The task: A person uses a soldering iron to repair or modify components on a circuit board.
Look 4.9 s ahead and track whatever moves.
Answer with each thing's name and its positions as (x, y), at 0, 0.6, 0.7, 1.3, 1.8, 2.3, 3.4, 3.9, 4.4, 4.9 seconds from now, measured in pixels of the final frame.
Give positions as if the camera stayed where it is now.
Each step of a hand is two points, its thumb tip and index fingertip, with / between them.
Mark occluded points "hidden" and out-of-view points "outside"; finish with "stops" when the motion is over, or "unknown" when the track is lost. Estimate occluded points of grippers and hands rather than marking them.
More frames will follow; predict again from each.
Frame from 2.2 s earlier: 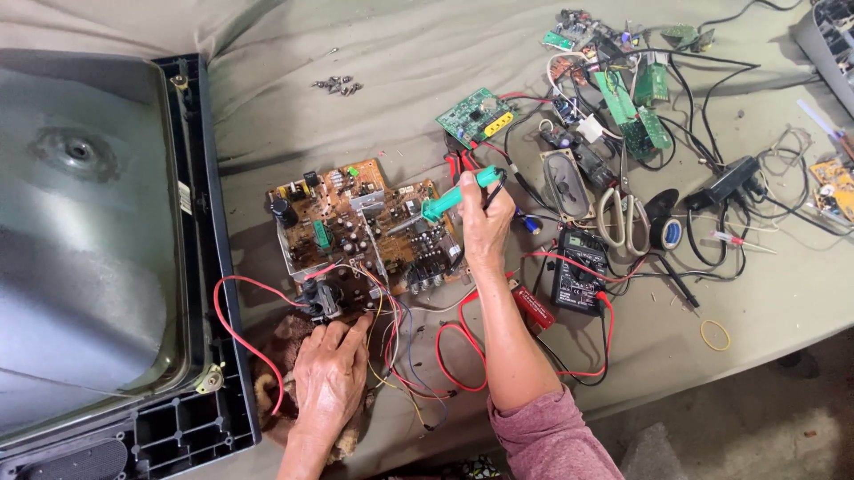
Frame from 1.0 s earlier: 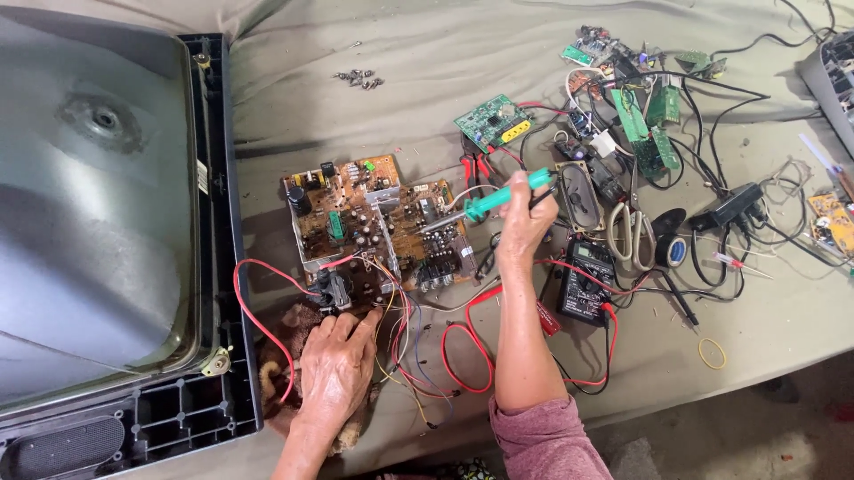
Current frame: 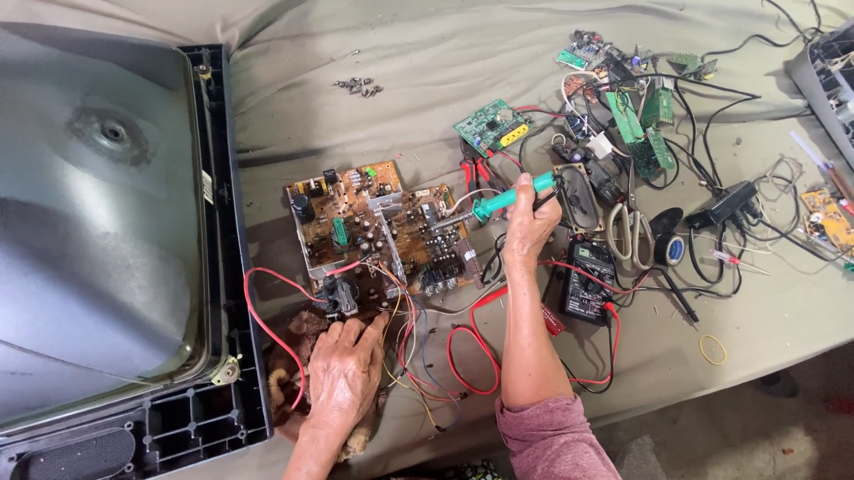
right hand: (526, 179)/(512, 202) (531, 179)/(519, 204) (531, 179)/(516, 202) (524, 179)/(517, 206) (523, 180)/(509, 200) (513, 179)/(516, 214) (515, 182)/(510, 207) (530, 182)/(517, 206) (515, 182)/(511, 213) (509, 183)/(500, 202)

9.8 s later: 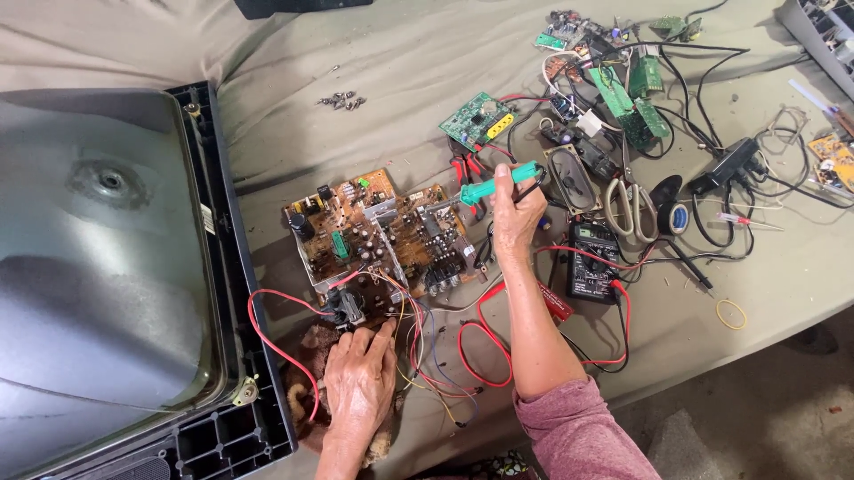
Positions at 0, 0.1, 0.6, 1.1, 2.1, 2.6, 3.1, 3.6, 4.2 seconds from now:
green-handled soldering iron: (478, 191) (477, 191) (478, 190) (479, 190) (471, 187) (466, 186) (473, 187) (435, 212) (381, 226)
right hand: (503, 169)/(503, 202) (501, 169)/(500, 200) (503, 168)/(497, 200) (504, 167)/(497, 200) (496, 169)/(484, 191) (488, 169)/(478, 189) (499, 168)/(490, 190) (477, 209)/(463, 203) (403, 227)/(411, 217)

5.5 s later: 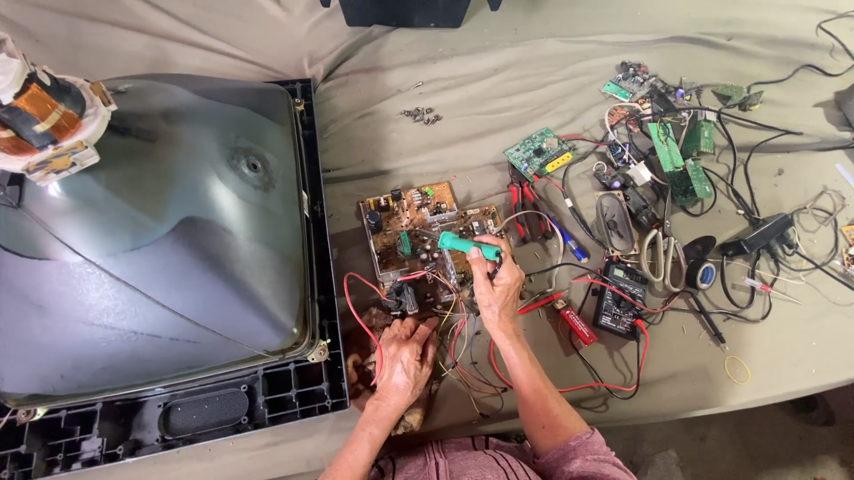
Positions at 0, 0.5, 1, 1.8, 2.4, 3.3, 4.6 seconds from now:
green-handled soldering iron: (456, 244) (453, 244) (453, 244) (451, 242) (450, 234) (440, 217) (442, 205)
right hand: (475, 252)/(476, 243) (471, 253)/(471, 247) (469, 255)/(470, 248) (468, 255)/(468, 246) (476, 234)/(474, 226) (468, 201)/(461, 212) (467, 182)/(466, 195)

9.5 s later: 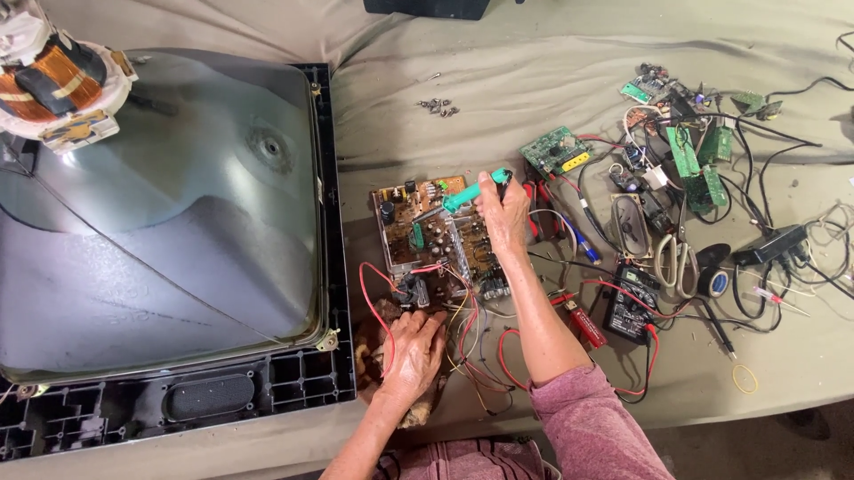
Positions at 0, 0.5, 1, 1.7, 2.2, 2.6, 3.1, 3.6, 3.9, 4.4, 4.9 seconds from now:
green-handled soldering iron: (460, 197) (458, 200) (461, 199) (470, 203) (453, 214) (448, 215) (441, 219) (446, 216) (455, 192) (464, 170) (463, 172)
right hand: (484, 176)/(482, 195) (482, 177)/(481, 194) (487, 177)/(483, 190) (497, 197)/(493, 195) (468, 217)/(472, 208) (461, 222)/(464, 210) (446, 231)/(453, 214) (457, 224)/(461, 211) (476, 186)/(475, 189) (489, 149)/(486, 163) (489, 151)/(490, 162)

